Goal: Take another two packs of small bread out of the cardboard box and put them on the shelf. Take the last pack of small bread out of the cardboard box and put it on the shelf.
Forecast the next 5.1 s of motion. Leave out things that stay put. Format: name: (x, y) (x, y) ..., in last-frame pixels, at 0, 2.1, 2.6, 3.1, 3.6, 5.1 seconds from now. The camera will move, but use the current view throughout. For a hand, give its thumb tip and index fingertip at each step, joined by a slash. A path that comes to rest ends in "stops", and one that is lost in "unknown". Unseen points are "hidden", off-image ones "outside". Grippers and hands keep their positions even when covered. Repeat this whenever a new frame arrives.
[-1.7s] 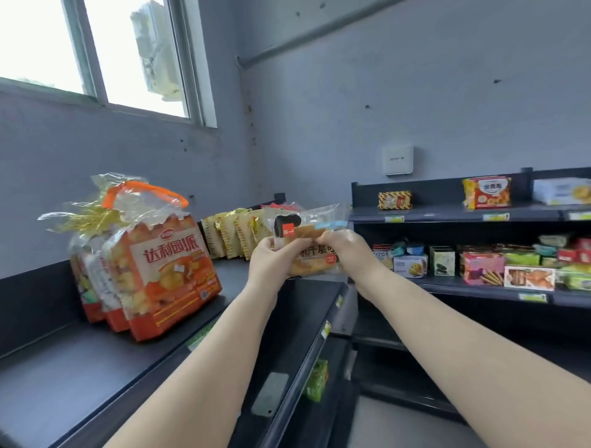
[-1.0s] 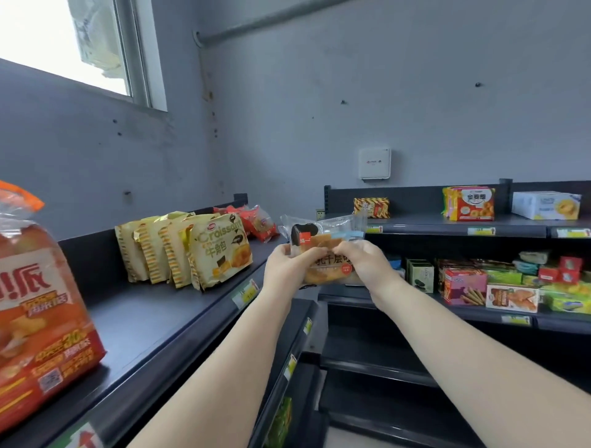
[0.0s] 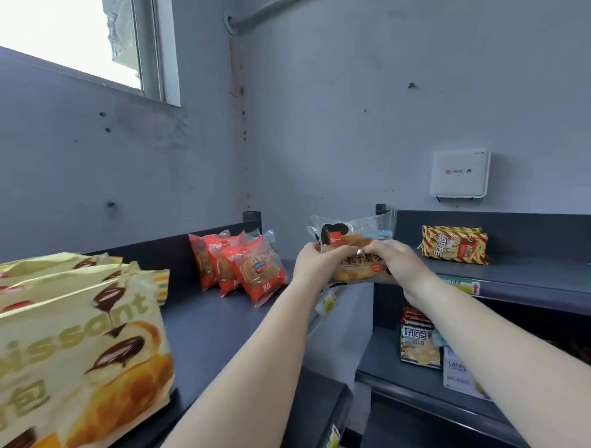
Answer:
small bread pack in clear wrapper: (351, 248) (284, 240) (298, 240) hidden hidden hidden
small bread pack in clear wrapper: (355, 254) (308, 246) (307, 249) hidden hidden hidden
left hand: (357, 247)/(337, 249) (292, 244)/(265, 237) (274, 225)/(267, 220) (47, 403)/(4, 399) unknown
right hand: (362, 246)/(359, 252) (293, 249)/(286, 234) (283, 215)/(278, 199) (123, 363)/(86, 367) unknown

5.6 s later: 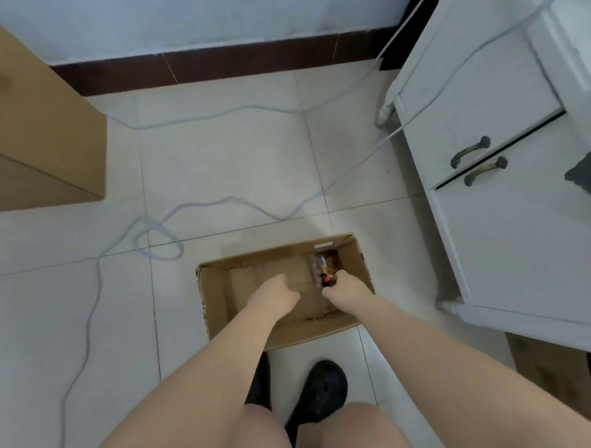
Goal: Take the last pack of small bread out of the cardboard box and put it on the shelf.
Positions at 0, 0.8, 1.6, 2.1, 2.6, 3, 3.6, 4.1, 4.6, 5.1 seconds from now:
small bread pack in clear wrapper: (327, 269) (303, 278) hidden hidden hidden hidden hidden hidden hidden hidden
left hand: (294, 289)/(286, 275) (310, 285)/(298, 273) unknown
right hand: (324, 288)/(334, 277) (308, 275)/(313, 266) unknown

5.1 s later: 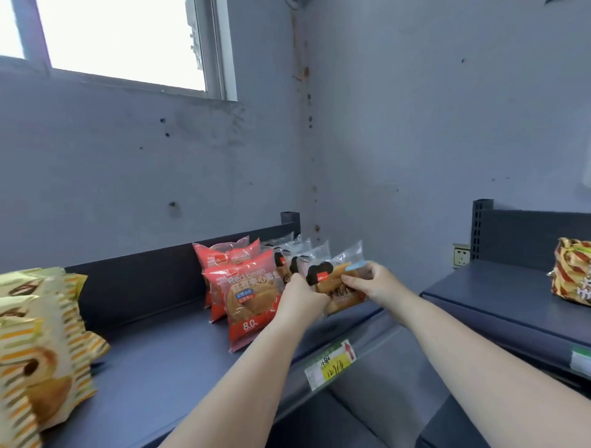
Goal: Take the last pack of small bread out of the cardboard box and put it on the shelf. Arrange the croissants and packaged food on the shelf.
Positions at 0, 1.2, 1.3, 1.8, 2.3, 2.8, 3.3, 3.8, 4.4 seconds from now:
small bread pack in clear wrapper: (339, 284) (316, 272) (316, 272) (316, 272) (316, 272) (316, 272) hidden hidden hidden
row of yellow croissant bags: (37, 351) (37, 351) (37, 351) (37, 351) outside outside outside outside outside
left hand: (323, 295)/(309, 281) (256, 267)/(242, 242) (203, 272)/(193, 247) outside outside outside unknown
right hand: (340, 278)/(344, 270) (278, 240)/(282, 217) (241, 249)/(244, 225) (38, 297)/(50, 288) (79, 290)/outside (94, 276)/(84, 293) unknown

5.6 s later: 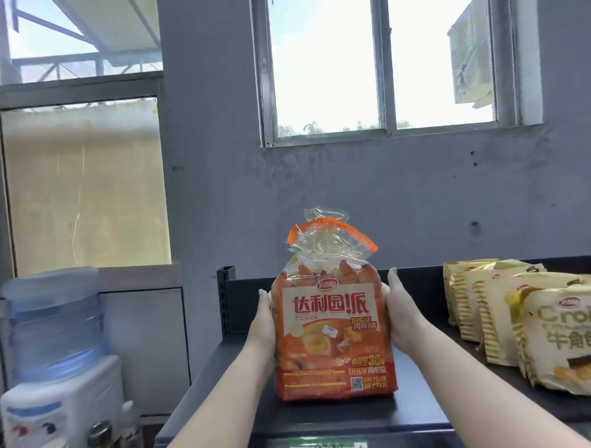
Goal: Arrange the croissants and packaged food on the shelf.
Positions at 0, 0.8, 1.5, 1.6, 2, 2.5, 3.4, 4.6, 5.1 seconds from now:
left hand: (265, 288)/(301, 297) (243, 258)/(248, 251) outside unknown
right hand: (389, 268)/(351, 282) (367, 228)/(376, 208) outside outside unknown

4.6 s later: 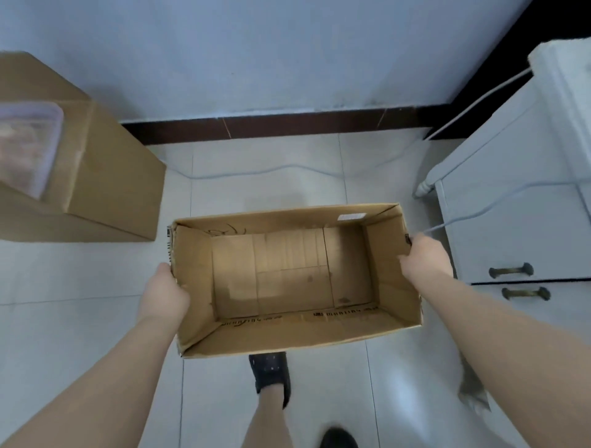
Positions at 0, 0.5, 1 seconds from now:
small open cardboard box: (295, 277) (275, 163) (277, 146)
left hand: (177, 285)/(174, 282) (193, 168)/(193, 167) (221, 153)/(217, 147)
right hand: (406, 256)/(408, 249) (360, 148)/(362, 142) (339, 140)/(344, 135)

